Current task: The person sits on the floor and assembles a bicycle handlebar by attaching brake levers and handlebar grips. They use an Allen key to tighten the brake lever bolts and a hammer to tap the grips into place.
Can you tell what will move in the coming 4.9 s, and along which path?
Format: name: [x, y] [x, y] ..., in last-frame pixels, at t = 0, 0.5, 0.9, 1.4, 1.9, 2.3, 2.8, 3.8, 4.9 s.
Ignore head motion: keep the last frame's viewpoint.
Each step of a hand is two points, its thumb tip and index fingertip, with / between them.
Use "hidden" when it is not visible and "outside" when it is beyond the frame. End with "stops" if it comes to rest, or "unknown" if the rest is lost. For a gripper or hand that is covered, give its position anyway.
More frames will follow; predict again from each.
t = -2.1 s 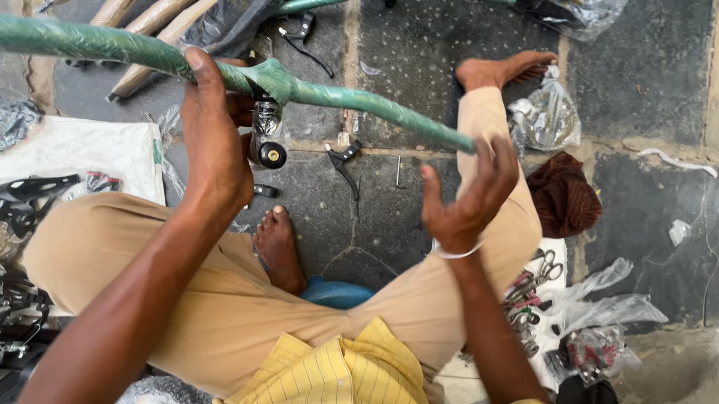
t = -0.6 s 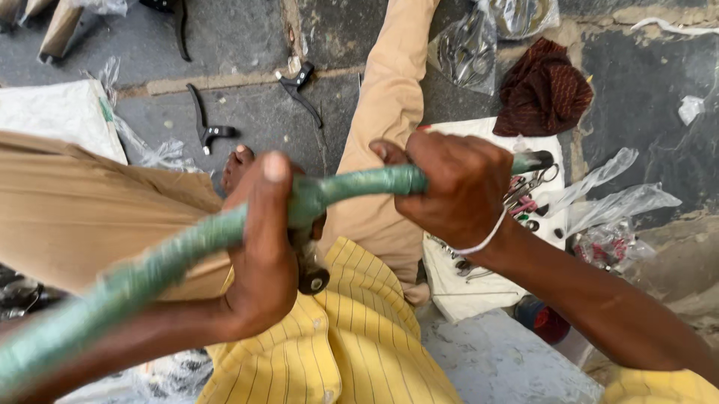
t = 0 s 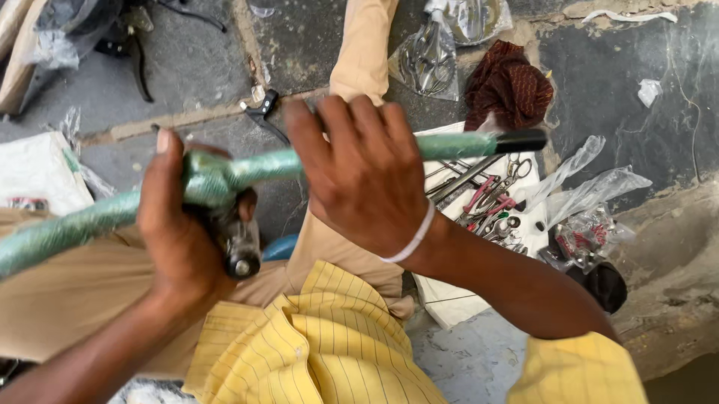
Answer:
green plastic-wrapped handlebar with stem: [209, 180] [225, 250] [250, 273] [233, 123] [199, 78] [157, 48] outside [376, 35] [372, 129]
left hand: [158, 139]/[215, 161] [199, 209]/[228, 217] [278, 267]/[254, 246] outside/[68, 19] outside outside outside [206, 131]/[206, 134] [302, 186]/[275, 181]
right hand: [321, 118]/[311, 92] [389, 176]/[420, 194] [376, 255]/[387, 251] [339, 245]/[343, 215] [366, 249]/[379, 219] [347, 241]/[362, 213] [462, 68]/[372, 80] [315, 92]/[309, 58] [323, 154]/[328, 141]

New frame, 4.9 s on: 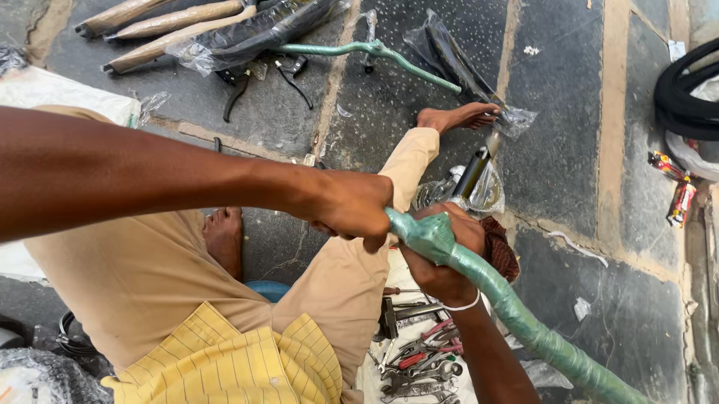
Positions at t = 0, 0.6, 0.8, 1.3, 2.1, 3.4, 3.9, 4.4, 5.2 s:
green plastic-wrapped handlebar with stem: [433, 238] [429, 222] [452, 189] [449, 214] [475, 250] [460, 253] [452, 225] [480, 249] [460, 234]
left hand: [370, 254]/[351, 243] [377, 236]/[371, 224] [414, 226]/[398, 220] [366, 207]/[367, 199] [347, 213]/[357, 212] [357, 187]/[365, 173] [350, 209]/[348, 200] [325, 242]/[314, 235] [351, 203]/[348, 193]
right hand: [390, 241]/[400, 233] [403, 221]/[417, 210] [431, 215]/[429, 205] [420, 233]/[418, 231] [437, 254]/[453, 239] [417, 264]/[431, 244] [414, 236]/[418, 240] [436, 251]/[450, 236] [423, 238]/[428, 239]

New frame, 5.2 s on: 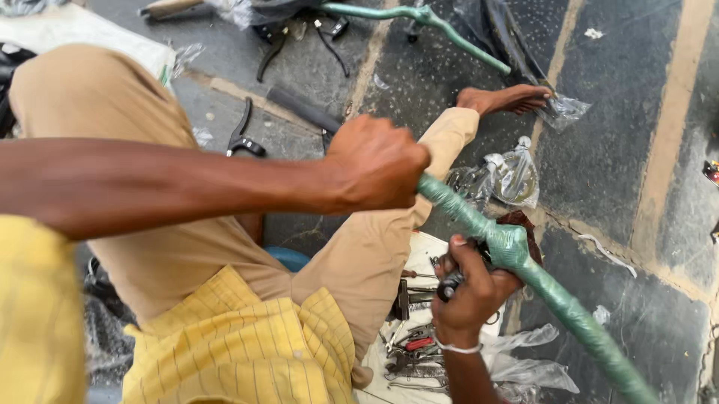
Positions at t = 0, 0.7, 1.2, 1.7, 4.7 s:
green plastic-wrapped handlebar with stem: [507, 245] [430, 172] [387, 251] [375, 305] [316, 132]
left hand: [391, 192]/[389, 180] [379, 186]/[380, 151] [407, 268]/[404, 258] [401, 309]/[391, 297] [314, 130]/[305, 126]
right hand: [463, 241]/[468, 242] [432, 186]/[406, 179] [421, 295]/[429, 293] [397, 292]/[418, 305] [435, 304]/[439, 297]

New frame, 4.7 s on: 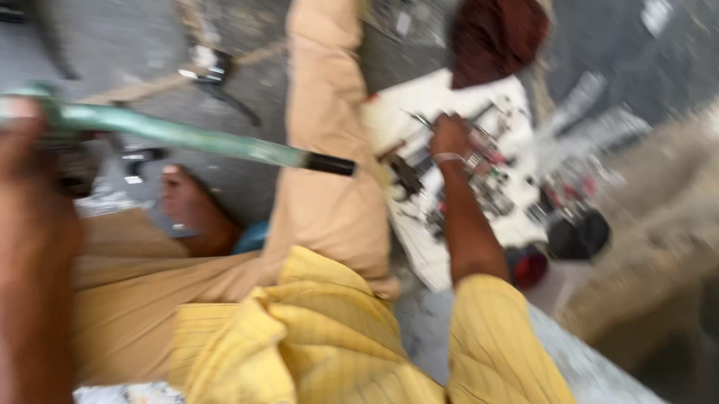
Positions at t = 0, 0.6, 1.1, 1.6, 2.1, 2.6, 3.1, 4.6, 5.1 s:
green plastic-wrapped handlebar with stem: [39, 109] outside outside [76, 245] [47, 273] outside outside [112, 168] [145, 246]
steel offset ring spanner: hidden [441, 118] [215, 189] [108, 130] [80, 131] [183, 63] hidden [211, 178] [302, 88]
scrap of green plastic wrap: hidden hidden hidden [186, 174] [158, 153] [126, 130] [308, 118] hidden hidden
left hand: [21, 115]/[21, 113] outside outside [16, 213]/[50, 196] outside/[37, 211] outside/[7, 213] outside [125, 221]/[120, 153] [160, 287]/[139, 211]
right hand: [441, 138]/[441, 127] [464, 126]/[451, 129] [181, 231]/[176, 219] [60, 55]/[79, 135] [118, 237]/[172, 241] [185, 109]/[215, 127] [236, 176]/[259, 162] [225, 192]/[226, 188] [303, 123]/[319, 126]

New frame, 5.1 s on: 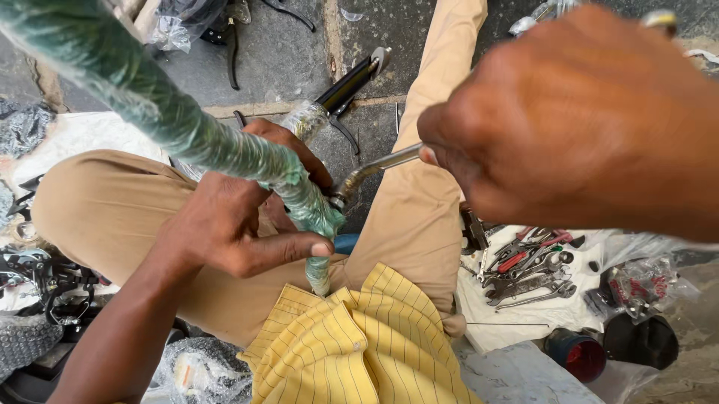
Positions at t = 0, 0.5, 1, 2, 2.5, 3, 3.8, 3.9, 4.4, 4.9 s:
green plastic-wrapped handlebar with stem: [320, 215] [328, 224] [257, 174] [310, 67] [299, 78] [312, 95] [306, 86] [305, 88] [250, 65] [236, 80]
steel offset ring spanner: [477, 126] [484, 167] [298, 198] [454, 40] [411, 52] [419, 103] [417, 103] [419, 118] [461, 99] [383, 68]
left hand: [324, 248]/[321, 191] [324, 256]/[320, 207] [274, 193]/[240, 145] [268, 63]/[297, 76] [250, 89]/[244, 63] [226, 104]/[213, 105] [217, 99]/[208, 92] [212, 95]/[196, 68] [263, 77]/[236, 37] [231, 61]/[244, 78]
right hand: [472, 149]/[479, 155] [475, 191]/[454, 169] [303, 195]/[300, 192] [442, 53]/[464, 67] [398, 54]/[423, 68] [426, 105]/[429, 100] [406, 111]/[420, 95] [400, 129]/[417, 113] [455, 47]/[418, 94] [356, 86]/[352, 77]

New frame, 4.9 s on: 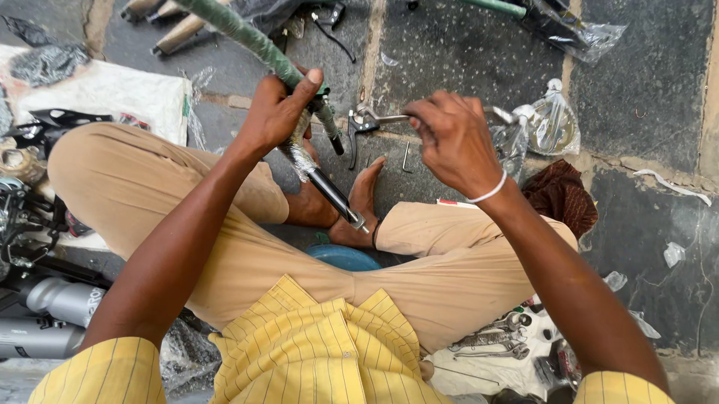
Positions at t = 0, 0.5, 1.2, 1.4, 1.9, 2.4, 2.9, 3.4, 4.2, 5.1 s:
green plastic-wrapped handlebar with stem: [310, 90] [325, 102] [291, 48] [299, 48] [300, 45] [297, 57] [343, 113] stops
steel offset ring spanner: [438, 114] [405, 72] [444, 190] [439, 194] [442, 189] [404, 237] [426, 211] [425, 91] [438, 117] [425, 142]
left hand: [316, 74]/[313, 91] [336, 82]/[322, 115] [241, 17]/[292, 47] [236, 16]/[302, 58] [223, 6]/[297, 37] [280, 30]/[295, 63] [362, 101]/[339, 125] [356, 100]/[343, 123] [353, 92]/[328, 128] [360, 104]/[348, 119]
right hand: [412, 122]/[409, 114] [373, 99]/[389, 82] [446, 180]/[431, 197] [442, 181]/[428, 198] [463, 164]/[444, 173] [417, 211]/[404, 218] [434, 195]/[425, 199] [387, 125]/[392, 118] [392, 143]/[411, 136] [391, 145]/[405, 143]

